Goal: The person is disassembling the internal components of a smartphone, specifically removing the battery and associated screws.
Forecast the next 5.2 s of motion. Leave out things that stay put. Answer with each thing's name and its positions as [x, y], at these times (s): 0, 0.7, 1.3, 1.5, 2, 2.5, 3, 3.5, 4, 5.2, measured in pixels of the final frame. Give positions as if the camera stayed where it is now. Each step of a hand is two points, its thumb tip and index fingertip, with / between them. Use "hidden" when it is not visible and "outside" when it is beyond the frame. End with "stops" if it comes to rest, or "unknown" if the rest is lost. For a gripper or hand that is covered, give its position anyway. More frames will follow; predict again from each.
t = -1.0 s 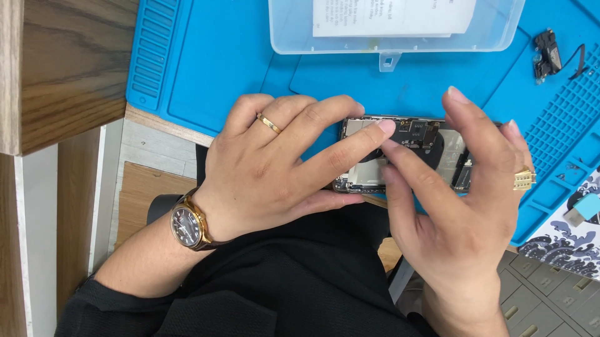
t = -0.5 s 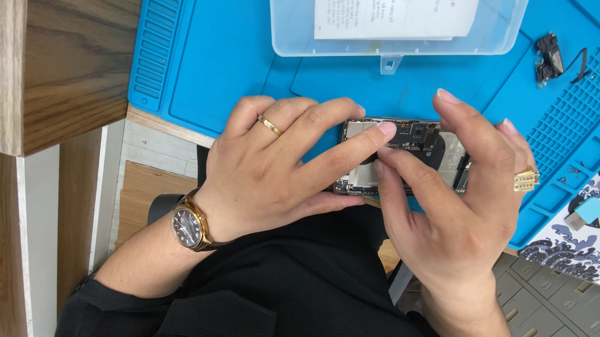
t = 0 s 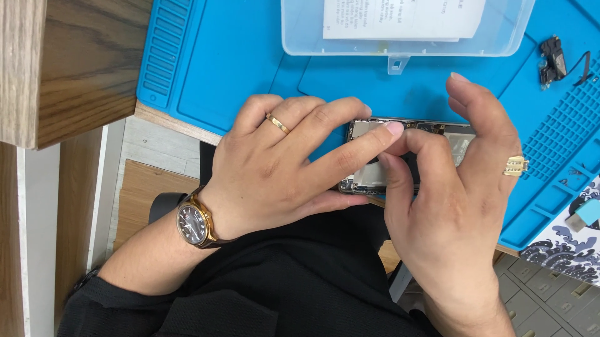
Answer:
small black flex-cable module: [376, 159] [381, 161] [382, 157] [382, 157] [386, 158] [382, 174] [383, 171] [379, 183] [392, 156] [389, 159]
right hand: [389, 136]/[399, 143] [390, 138]/[401, 148] [417, 153]/[418, 127] [402, 158]/[401, 148] [404, 156]/[406, 165] [391, 180]/[395, 188] [390, 159]/[402, 154] [386, 176]/[396, 185] [424, 137]/[406, 132] [428, 160]/[397, 143]

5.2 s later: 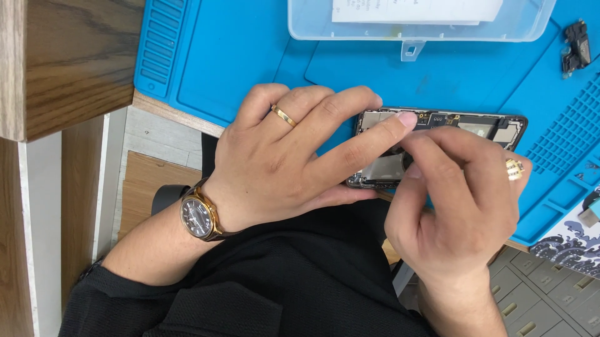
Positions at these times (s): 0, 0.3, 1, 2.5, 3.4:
small black flex-cable module: [397, 151] [393, 157] [383, 172] [467, 197] outside
left hand: [395, 204]/[406, 114] [394, 191]/[405, 114] [392, 189]/[406, 117] [409, 197]/[409, 120] [409, 222]/[429, 133]
right hand: [438, 153]/[405, 134] [388, 146]/[388, 137] [367, 154]/[384, 172] [469, 216]/[500, 190] outside

